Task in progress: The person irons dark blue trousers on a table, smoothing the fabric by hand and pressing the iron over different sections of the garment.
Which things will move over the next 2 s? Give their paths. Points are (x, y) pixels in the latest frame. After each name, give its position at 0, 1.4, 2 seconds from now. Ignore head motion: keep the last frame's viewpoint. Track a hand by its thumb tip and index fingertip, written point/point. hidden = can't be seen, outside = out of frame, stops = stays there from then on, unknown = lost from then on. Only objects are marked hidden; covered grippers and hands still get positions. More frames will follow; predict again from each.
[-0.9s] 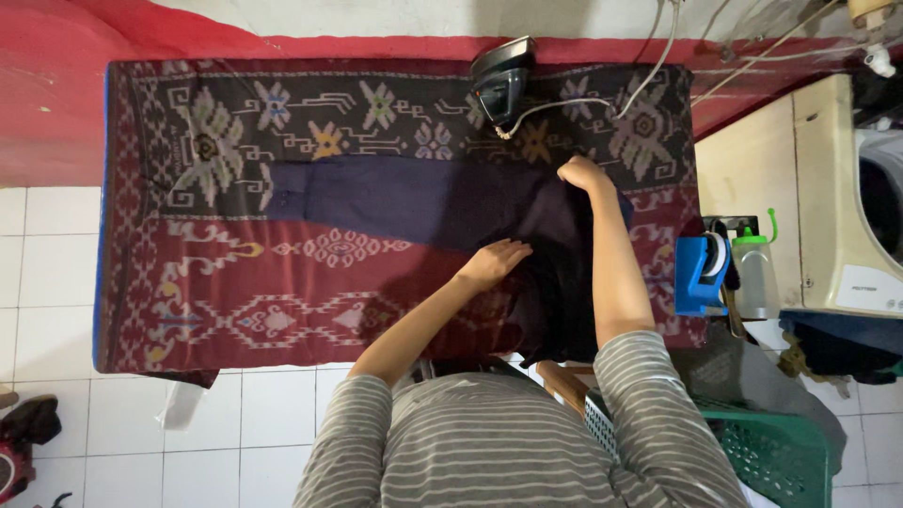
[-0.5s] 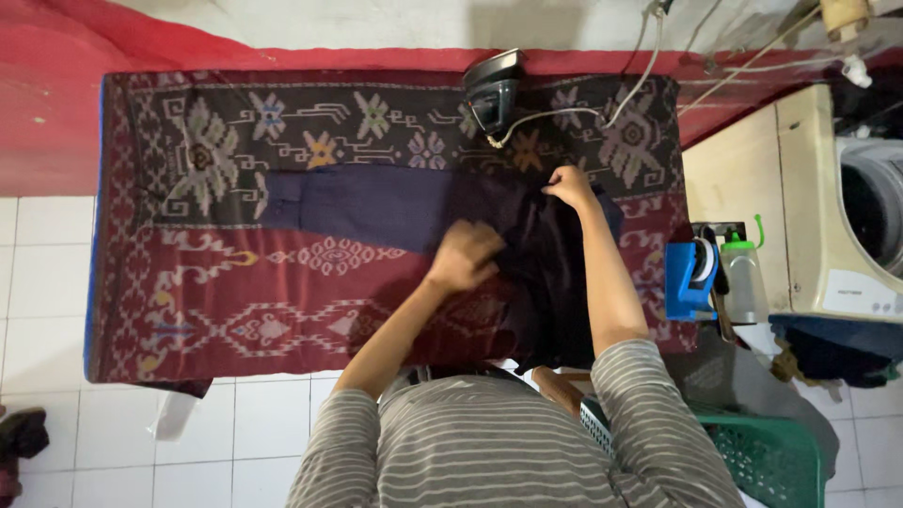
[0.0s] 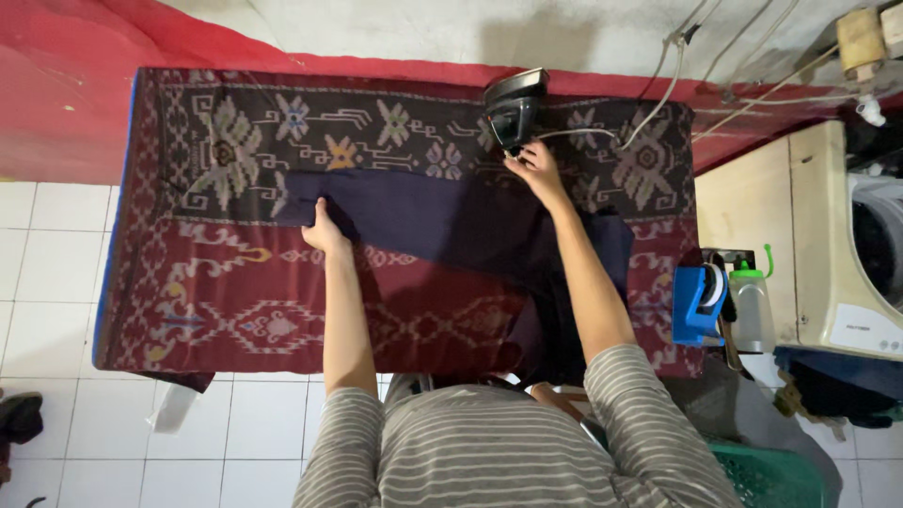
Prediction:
black clothes iron: (514, 107) (496, 239) (510, 239)
left hand: (322, 195)/(312, 198) (322, 193)/(319, 192) (372, 217)/(347, 201)
right hand: (505, 155)/(524, 130) (482, 249)/(501, 248) (499, 247)/(512, 251)

